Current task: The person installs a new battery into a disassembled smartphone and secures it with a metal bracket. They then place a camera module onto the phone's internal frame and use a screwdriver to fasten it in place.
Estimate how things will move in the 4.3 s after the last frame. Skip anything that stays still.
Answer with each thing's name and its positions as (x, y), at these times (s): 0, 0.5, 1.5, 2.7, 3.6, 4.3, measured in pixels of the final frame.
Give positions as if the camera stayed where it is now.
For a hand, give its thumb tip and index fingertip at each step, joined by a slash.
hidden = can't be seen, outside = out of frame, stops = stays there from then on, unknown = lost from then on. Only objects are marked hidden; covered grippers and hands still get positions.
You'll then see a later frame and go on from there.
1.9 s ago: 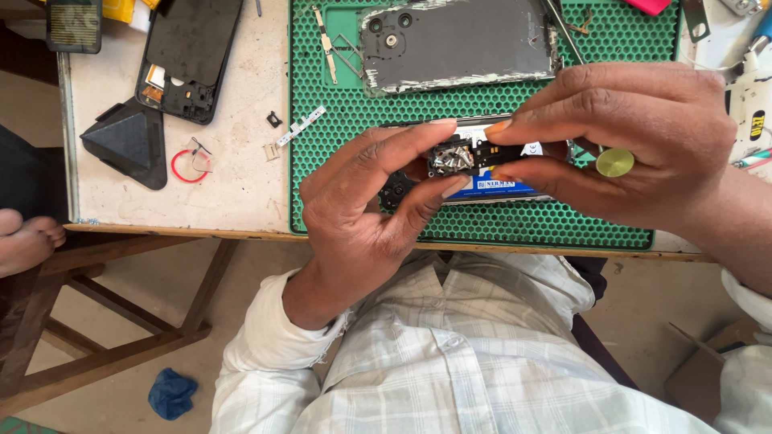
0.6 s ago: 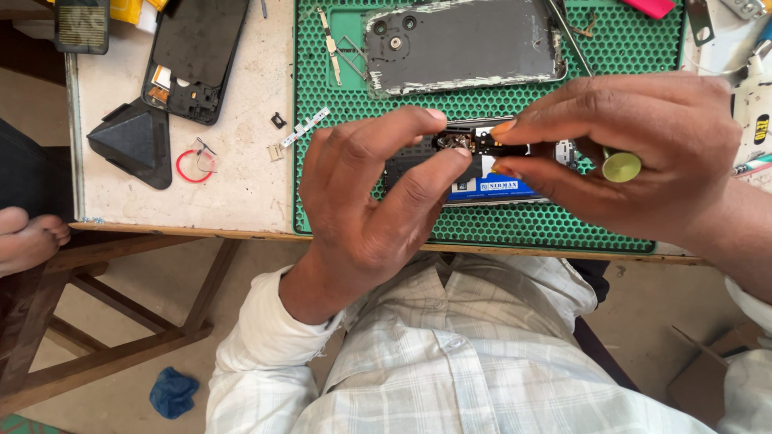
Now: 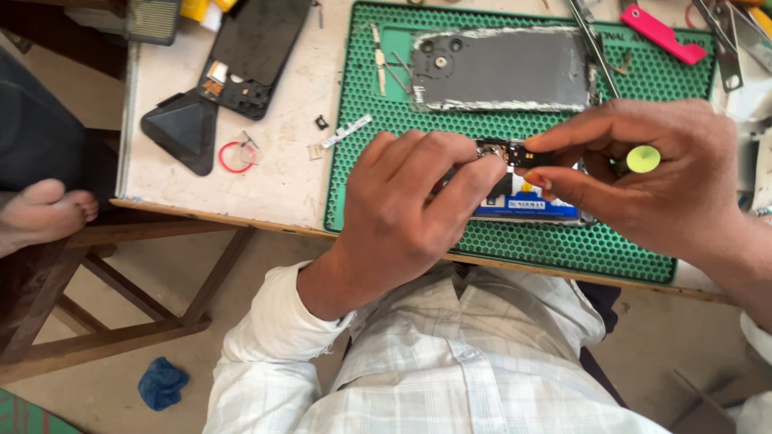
small black phone speaker module: (516, 156) (526, 152) (527, 150) (313, 128) stops
green precision screwdriver: (638, 160) (628, 155) (634, 141) (590, 153) (603, 128) (591, 129)
left hand: (475, 175)/(490, 161) (491, 171)/(488, 156) (498, 187)/(495, 175) (294, 129)/(282, 126) (475, 166)/(469, 156) (494, 188)/(473, 173)
right hand: (537, 175)/(541, 141) (544, 167)/(541, 134) (549, 153)/(541, 128) (533, 174)/(528, 143) (611, 125)/(597, 119) (596, 133)/(593, 114)

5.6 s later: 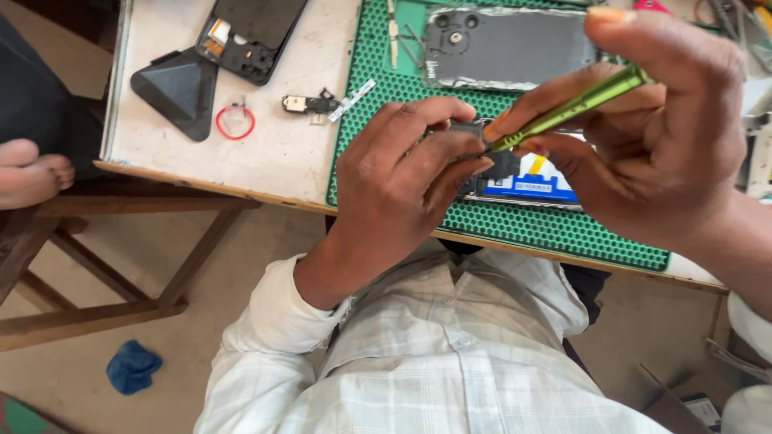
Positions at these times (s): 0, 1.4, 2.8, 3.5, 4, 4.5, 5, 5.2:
green precision screwdriver: (562, 113) (523, 138) (525, 139) (529, 134) (519, 138) (516, 130) (567, 91) (558, 90)
left hand: (485, 158)/(468, 138) (454, 185)/(462, 132) (450, 185)/(448, 145) (463, 195)/(442, 138) (463, 196)/(445, 142) (471, 199)/(455, 145) (479, 191)/(460, 138) (482, 189)/(463, 136)
right hand: (530, 143)/(604, 32) (492, 153)/(523, 98) (498, 156)/(526, 87) (501, 150)/(540, 77) (498, 156)/(520, 92) (494, 151)/(512, 85) (535, 106)/(514, 101) (521, 103)/(506, 118)

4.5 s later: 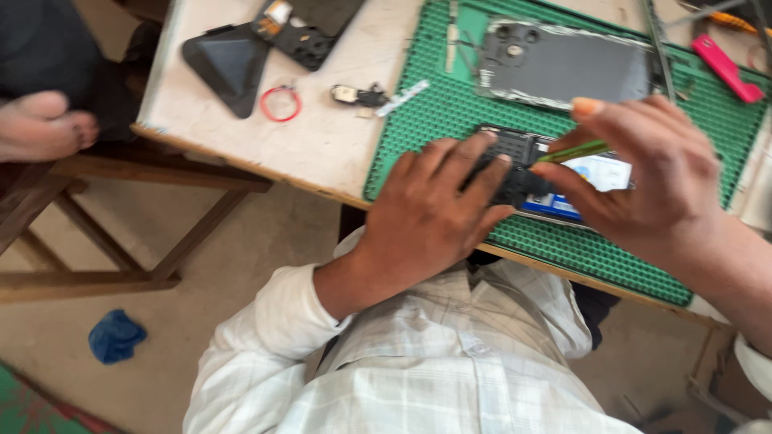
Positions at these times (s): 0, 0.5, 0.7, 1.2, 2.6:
green precision screwdriver: (572, 152) (601, 119) (592, 118) (594, 115) (571, 110)
right hand: (540, 169)/(583, 108) (567, 130)/(545, 122) (554, 125)/(534, 138) (553, 129)/(538, 120) (545, 129)/(566, 59)

